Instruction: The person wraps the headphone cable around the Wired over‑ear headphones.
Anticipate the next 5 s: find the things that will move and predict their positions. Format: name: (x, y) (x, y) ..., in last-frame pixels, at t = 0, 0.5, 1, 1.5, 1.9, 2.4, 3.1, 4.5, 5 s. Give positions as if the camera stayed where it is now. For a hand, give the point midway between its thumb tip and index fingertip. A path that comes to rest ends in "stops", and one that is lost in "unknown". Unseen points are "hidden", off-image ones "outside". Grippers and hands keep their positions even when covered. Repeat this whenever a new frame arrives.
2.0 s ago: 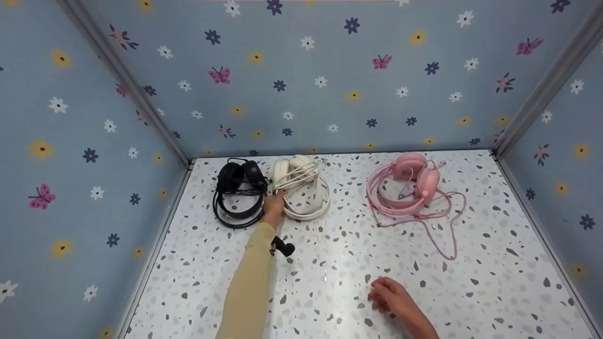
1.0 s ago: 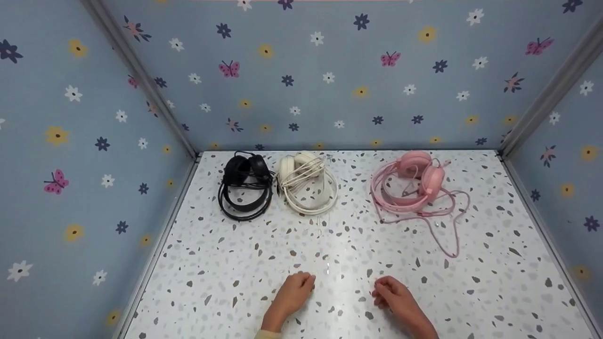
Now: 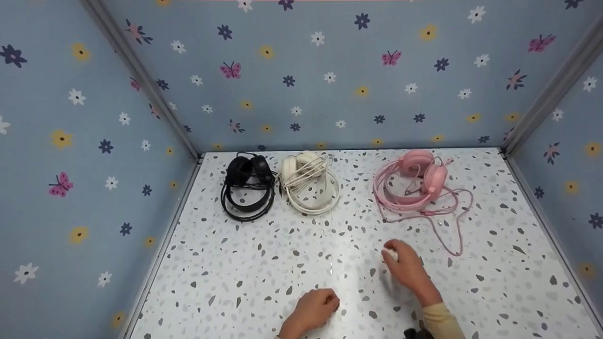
pink wired over-ear headphones: (412, 181) (412, 180) (412, 180) (423, 166) (415, 184) (419, 205) (422, 207) (405, 224) (407, 206)
left hand: (331, 299) (331, 295) (330, 294) (330, 293) (331, 293) (330, 293) (330, 293) (347, 210) (371, 240)
right hand: (375, 243) (384, 192) (380, 194) (405, 158) (431, 162) (431, 169) (444, 189) (453, 201) (450, 198)

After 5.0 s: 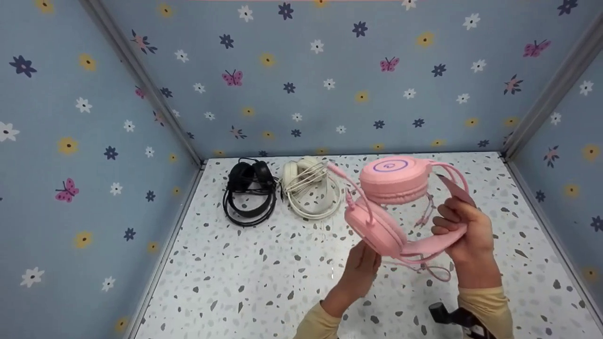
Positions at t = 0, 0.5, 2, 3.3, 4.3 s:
pink wired over-ear headphones: (405, 209) (386, 210) (390, 253) (392, 218) (409, 228)
left hand: (371, 243) (380, 241) (332, 225) (362, 250) (347, 269)
right hand: (447, 201) (427, 207) (412, 222) (433, 210) (440, 210)

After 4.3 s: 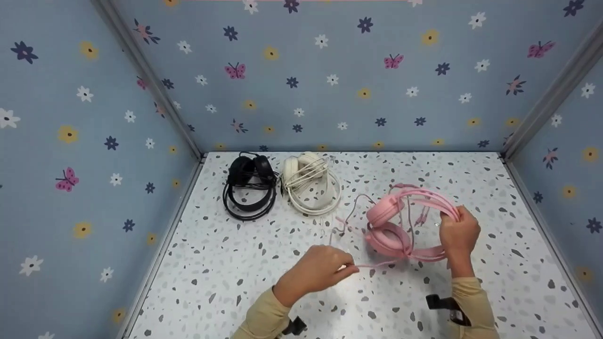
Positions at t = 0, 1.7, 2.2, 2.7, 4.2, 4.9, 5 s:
pink wired over-ear headphones: (409, 225) (391, 250) (409, 227) (409, 218) (394, 250) (377, 274) (377, 279)
left hand: (346, 264) (353, 231) (361, 274) (353, 289) (310, 237) (315, 201) (321, 199)
right hand: (440, 208) (421, 221) (452, 214) (450, 210) (420, 223) (396, 237) (395, 240)

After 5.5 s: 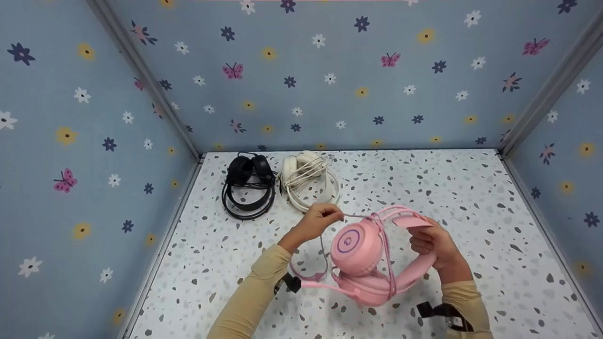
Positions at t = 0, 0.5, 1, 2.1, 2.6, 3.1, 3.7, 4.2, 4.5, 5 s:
pink wired over-ear headphones: (380, 256) (380, 223) (395, 219) (387, 249) (380, 268) (381, 267) (375, 241) (366, 238) (368, 236) (368, 226)
left hand: (336, 211) (356, 251) (353, 287) (341, 268) (352, 237) (350, 218) (341, 220) (338, 226) (340, 240) (341, 221)
right hand: (408, 223) (419, 216) (434, 213) (415, 226) (404, 235) (409, 232) (412, 229) (398, 237) (395, 243) (380, 248)

